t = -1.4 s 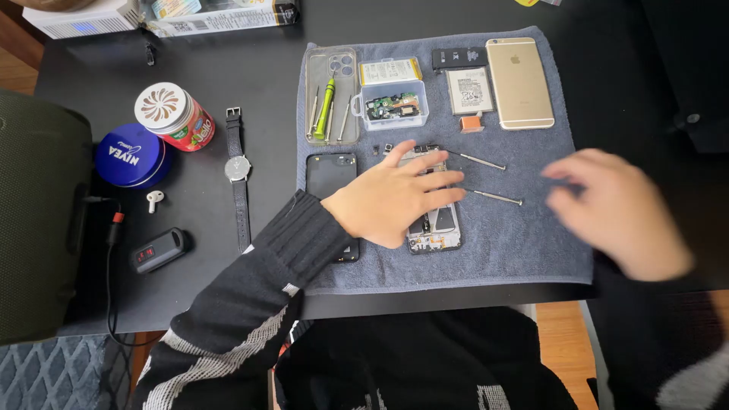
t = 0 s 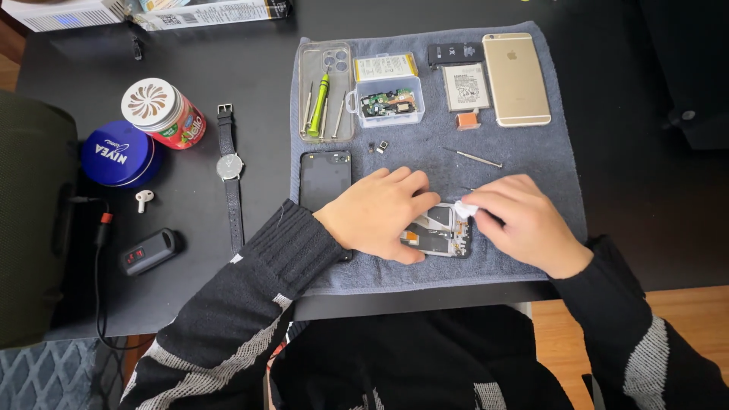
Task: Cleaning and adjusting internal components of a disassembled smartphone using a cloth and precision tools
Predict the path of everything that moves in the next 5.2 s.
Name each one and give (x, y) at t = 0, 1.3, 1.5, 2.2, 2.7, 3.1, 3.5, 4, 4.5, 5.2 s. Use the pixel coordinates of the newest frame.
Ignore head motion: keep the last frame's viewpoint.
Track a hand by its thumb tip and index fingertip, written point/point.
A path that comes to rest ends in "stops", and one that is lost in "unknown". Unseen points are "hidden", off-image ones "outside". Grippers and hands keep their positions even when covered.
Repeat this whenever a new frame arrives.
small white cleaning cloth: (465, 210) (463, 217) (464, 219) (464, 222) (464, 224) (463, 230) (465, 235) (463, 245) (462, 244) (469, 221)
right hand: (478, 209)/(467, 206) (474, 219)/(467, 222) (474, 222)/(468, 228) (474, 223)/(471, 232) (477, 224)/(469, 231) (474, 226)/(471, 236) (476, 231)/(473, 242) (468, 243)/(476, 255) (469, 242)/(471, 253) (481, 223)/(472, 229)

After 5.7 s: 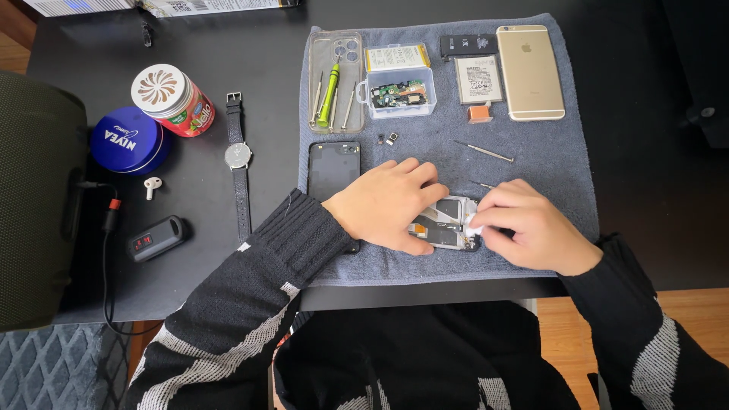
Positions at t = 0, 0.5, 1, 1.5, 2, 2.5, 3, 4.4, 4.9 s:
small white cleaning cloth: (473, 225) (473, 222) (473, 214) (473, 214) (473, 212) (473, 211) (474, 209) (458, 213) (449, 212)
left hand: (429, 253)/(429, 203) (431, 252)/(428, 204) (430, 252)/(429, 204) (429, 253)/(429, 203) (428, 253)/(431, 204) (428, 253)/(430, 204) (428, 253)/(429, 204) (412, 178)/(391, 168) (408, 194)/(383, 190)
right hand: (485, 224)/(478, 233) (485, 222)/(475, 231) (486, 216)/(478, 222) (485, 217)/(477, 222) (486, 215)/(479, 221) (488, 214)/(479, 220) (488, 212)/(477, 218) (473, 217)/(466, 224) (463, 217)/(452, 217)

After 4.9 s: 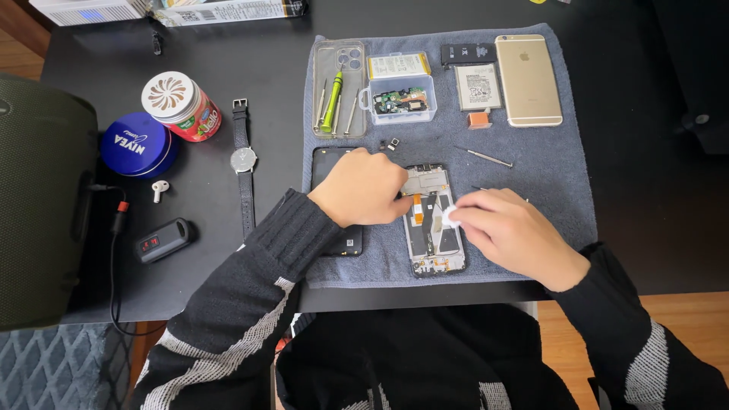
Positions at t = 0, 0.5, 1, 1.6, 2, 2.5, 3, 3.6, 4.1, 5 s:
small white cleaning cloth: (450, 216) (446, 198) (448, 201) (415, 217) (410, 221) (410, 231) (410, 235) (412, 243) (415, 214) (414, 212)
left hand: (409, 198)/(385, 194) (407, 195)/(383, 197) (411, 189)/(388, 193) (406, 186)/(396, 190) stops
right hand: (464, 221)/(453, 221) (458, 205)/(452, 204) (459, 206)/(453, 207) (425, 222)/(421, 220) (420, 225)/(420, 226) (419, 232)/(420, 238) (418, 234)/(424, 242) (419, 241)/(431, 252) (425, 219)/(422, 220) (423, 216)/(419, 218)

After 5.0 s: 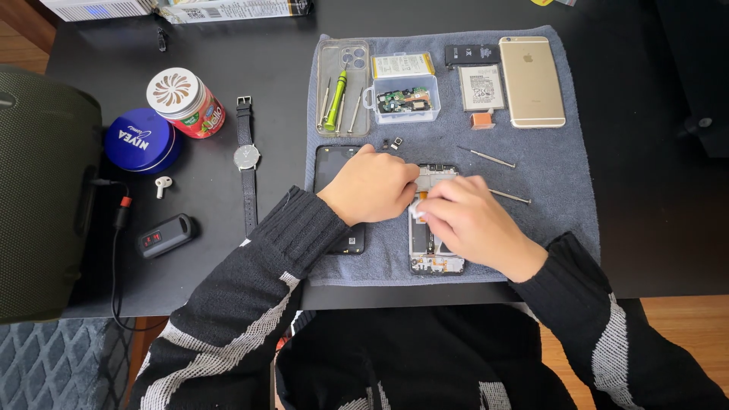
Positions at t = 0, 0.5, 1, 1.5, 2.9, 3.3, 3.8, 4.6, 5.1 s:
disassembled smartphone frame: (435, 220) (435, 220) (435, 219) (434, 220) (434, 219) (436, 219) (433, 234) (437, 240) (437, 240)
small white cleaning cloth: (417, 211) (420, 212) (417, 236) (415, 243) (437, 231) (511, 163) (459, 184) (444, 200) (444, 200)
left hand: (411, 183)/(402, 188) (411, 183)/(403, 188) (411, 181)/(402, 188) (411, 182)/(400, 190) (410, 182)/(402, 189) (414, 192)/(390, 190) (421, 203)/(407, 201) (424, 227)/(425, 204) (424, 227)/(425, 204)
right hand: (426, 215)/(421, 217) (428, 213)/(430, 220) (423, 237)/(426, 249) (421, 243)/(431, 253) (444, 238)/(456, 248) (519, 171)/(512, 170) (467, 191)/(460, 192) (455, 203)/(459, 212) (456, 205)/(460, 214)

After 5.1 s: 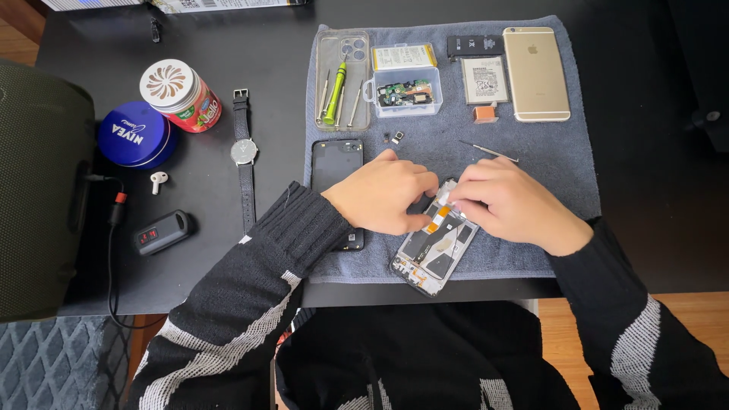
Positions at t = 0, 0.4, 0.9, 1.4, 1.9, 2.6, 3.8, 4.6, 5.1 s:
disassembled smartphone frame: (440, 237) (440, 237) (439, 237) (439, 237) (439, 236) (439, 237) (435, 232) (437, 230) (435, 214)
small white cleaning cloth: (447, 196) (449, 194) (466, 202) (467, 201) (466, 201) (453, 187) (465, 174) (454, 183) (470, 161)
left hand: (427, 224)/(428, 200) (427, 224)/(428, 200) (427, 224)/(429, 199) (427, 223)/(434, 202) (427, 222)/(434, 204) (426, 223)/(433, 205) (430, 204)/(434, 172) (431, 200)/(425, 174) (423, 182)/(412, 163)
right hand: (459, 201)/(463, 210) (462, 195)/(468, 206) (475, 202)/(494, 212) (477, 201)/(496, 211) (479, 202)/(494, 213) (462, 190)/(470, 201) (470, 178)/(461, 172) (458, 192)/(453, 179) (476, 167)/(471, 163)

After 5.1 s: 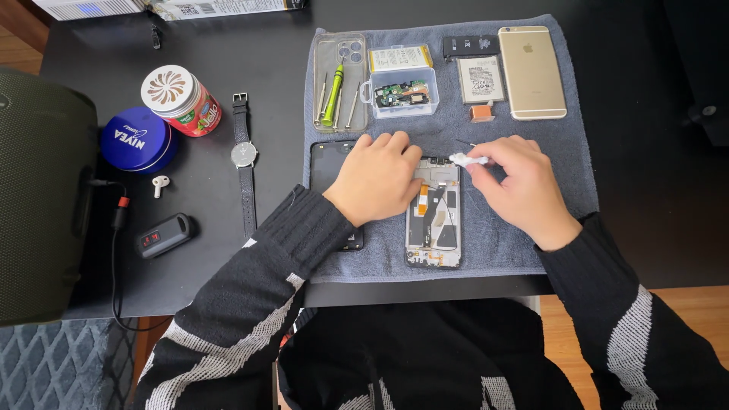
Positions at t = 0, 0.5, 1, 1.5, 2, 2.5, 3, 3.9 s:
small white cleaning cloth: (467, 159) (453, 178) (454, 174) (471, 159) (472, 172) (452, 167) (436, 170) (446, 173)
left hand: (421, 182)/(410, 163) (418, 179)/(410, 165) (415, 169)/(411, 166) stops
right hand: (473, 166)/(468, 161) (464, 183)/(457, 180) (466, 178)/(457, 173) (473, 166)/(476, 161) (468, 178)/(482, 185) (464, 173)/(459, 177) (450, 177)/(444, 180) (453, 177)/(449, 176)

